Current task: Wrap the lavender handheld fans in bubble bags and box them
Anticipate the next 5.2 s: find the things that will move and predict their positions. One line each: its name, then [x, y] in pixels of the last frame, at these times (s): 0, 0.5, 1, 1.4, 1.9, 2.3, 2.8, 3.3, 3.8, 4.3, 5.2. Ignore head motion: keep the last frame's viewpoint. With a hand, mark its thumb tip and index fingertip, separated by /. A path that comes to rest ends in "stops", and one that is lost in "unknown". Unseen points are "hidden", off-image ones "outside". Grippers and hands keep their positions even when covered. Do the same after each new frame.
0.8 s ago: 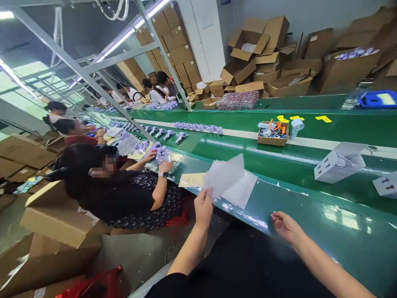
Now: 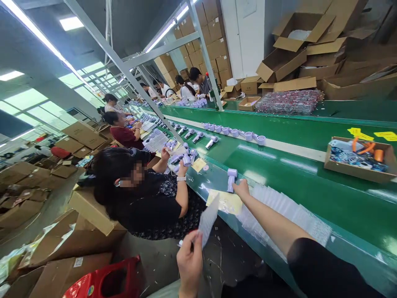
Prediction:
clear bubble bag: [209, 218] [210, 213] [255, 220] [298, 247] [350, 271] [387, 262] outside outside outside outside outside
lavender handheld fan: [231, 179] [228, 173] [265, 214] outside hidden hidden hidden hidden hidden hidden hidden
left hand: [200, 237]/[200, 233] [204, 222]/[205, 220] [252, 206]/[255, 205] [291, 230]/[294, 229] [345, 264]/[335, 259] outside [364, 297]/outside outside outside outside outside
right hand: [232, 184]/[237, 181] [232, 176]/[236, 173] [276, 231]/[271, 206] [326, 272]/[314, 242] outside outside outside outside outside outside outside

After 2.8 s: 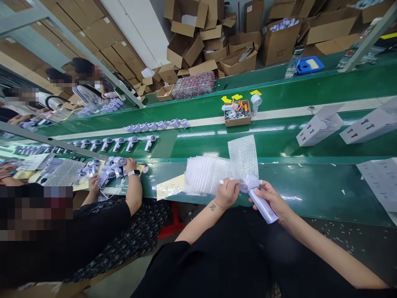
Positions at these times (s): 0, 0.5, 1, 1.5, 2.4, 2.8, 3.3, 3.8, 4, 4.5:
clear bubble bag: [243, 159] [245, 175] [250, 177] [256, 179] [267, 182] [316, 202] [357, 208] [297, 169] [295, 160] [312, 171]
lavender handheld fan: [259, 199] [266, 202] [266, 204] [268, 205] [286, 197] [389, 200] outside [374, 171] [370, 160] [393, 187]
small white product box: hidden hidden hidden hidden hidden [382, 184] [382, 184] [380, 186] [324, 176] [295, 182]
left hand: [235, 185]/[238, 184] [243, 192]/[246, 191] [252, 189]/[253, 185] [250, 182]/[251, 184] [267, 190]/[269, 186] [306, 189]/[301, 176] [347, 199]/[334, 197] [288, 160]/[286, 162] [283, 154]/[280, 157] [308, 170]/[299, 166]
right hand: [255, 191]/[257, 184] [258, 191]/[261, 186] [257, 192]/[262, 187] [258, 194]/[265, 188] [278, 190]/[279, 192] [345, 197]/[345, 197] [390, 192]/[377, 190] outside [388, 209]/[365, 196] [312, 194]/[320, 185]

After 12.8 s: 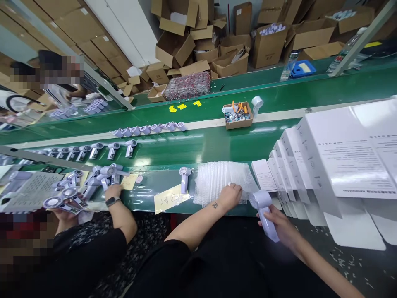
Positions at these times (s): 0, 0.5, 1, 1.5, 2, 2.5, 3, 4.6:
lavender handheld fan: [265, 214] [248, 216] [249, 202] [243, 202] [244, 208] [200, 171] [229, 169] [235, 150]
clear bubble bag: [243, 180] [231, 180] [242, 178] [240, 202] [243, 206] [197, 170] [227, 168] [235, 149]
small white product box: hidden hidden [332, 150] [332, 150] [332, 150] [325, 162] [249, 179] [234, 146]
left hand: [239, 193]/[240, 192] [228, 195]/[229, 198] [234, 199]/[239, 197] [240, 194]/[240, 196] [235, 208]/[234, 204] [183, 170]/[182, 168] [212, 167]/[212, 167] [188, 185]/[190, 184]
right hand: [262, 210]/[259, 201] [243, 211]/[244, 203] [247, 200]/[248, 201] [249, 205]/[254, 211] [276, 223]/[280, 213] [320, 218]/[316, 197] [245, 190]/[244, 180] [231, 160]/[234, 148]

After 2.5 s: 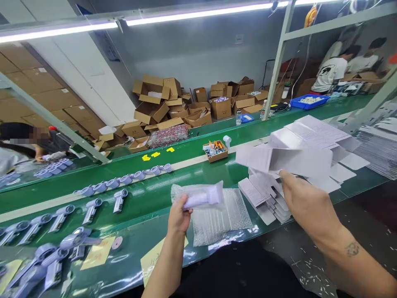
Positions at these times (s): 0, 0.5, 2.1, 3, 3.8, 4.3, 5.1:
lavender handheld fan: [200, 198] [224, 190] [223, 174] [212, 164] stops
lavender handheld fan: [180, 217] [180, 217] [178, 217] [232, 209] [259, 222] [262, 225] [259, 220]
clear bubble bag: [197, 197] [222, 189] [224, 174] [212, 163] stops
small white product box: [276, 160] [242, 197] [222, 172] [213, 167] stops
clear bubble bag: hidden hidden hidden [224, 200] [234, 199] [233, 199] [237, 202]
left hand: [188, 196]/[186, 195] [211, 187]/[210, 189] [189, 220]/[190, 220] [225, 211]/[231, 225] [240, 210]/[244, 211] [245, 223]/[249, 221] [247, 211]/[249, 209]
right hand: [283, 184]/[277, 175] [242, 205]/[239, 197] [223, 181]/[223, 171] [231, 209]/[231, 210] [256, 218]/[251, 211] [255, 217]/[254, 213] [252, 211]/[254, 212]

